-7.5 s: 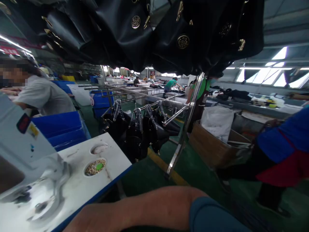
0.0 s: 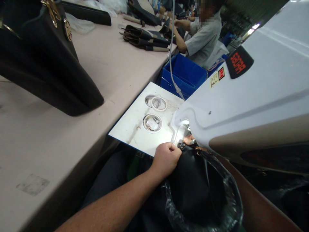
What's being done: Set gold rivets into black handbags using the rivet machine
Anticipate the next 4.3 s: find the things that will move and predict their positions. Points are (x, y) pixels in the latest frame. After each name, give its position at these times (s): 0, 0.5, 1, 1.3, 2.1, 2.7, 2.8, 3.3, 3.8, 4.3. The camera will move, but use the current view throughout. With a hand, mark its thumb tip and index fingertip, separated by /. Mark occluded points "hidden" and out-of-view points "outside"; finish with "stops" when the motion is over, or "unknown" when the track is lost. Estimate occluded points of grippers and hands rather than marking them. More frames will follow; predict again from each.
black handbag with gold fittings: (196, 190) (195, 191) (187, 210) outside outside outside outside outside outside outside
left hand: (177, 152)/(178, 157) (177, 152)/(178, 157) (182, 166)/(180, 169) (194, 193)/(188, 194) outside outside/(159, 210) outside/(159, 211) outside outside outside

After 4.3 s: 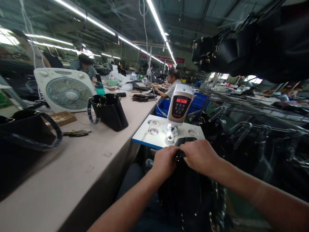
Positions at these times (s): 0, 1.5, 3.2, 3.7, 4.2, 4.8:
black handbag with gold fittings: (188, 184) (199, 199) hidden hidden (166, 189) (172, 185)
left hand: (175, 158)/(181, 151) (182, 182)/(183, 166) unknown
right hand: (185, 154)/(183, 153) (182, 171)/(180, 174) unknown

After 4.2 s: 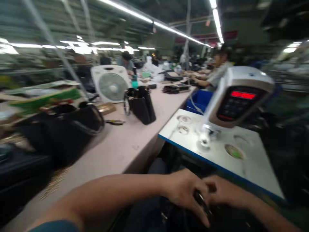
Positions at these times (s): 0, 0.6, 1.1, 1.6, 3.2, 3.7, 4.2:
black handbag with gold fittings: (198, 216) (207, 213) (198, 189) (208, 167) (210, 158) (210, 162) (212, 163)
left hand: outside/(209, 217) (213, 188)/(202, 180) (208, 167)/(200, 163) (212, 140)/(206, 142) (201, 134)/(202, 137) (201, 134)/(202, 137) (204, 136)/(203, 139)
right hand: (192, 193)/(187, 186) (201, 197)/(200, 182) (204, 170)/(201, 170) (209, 143)/(207, 149) unknown

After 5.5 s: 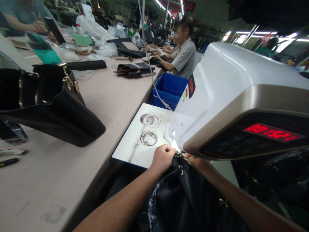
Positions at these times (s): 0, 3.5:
black handbag with gold fittings: (188, 198) outside
left hand: (173, 151)/(173, 155) outside

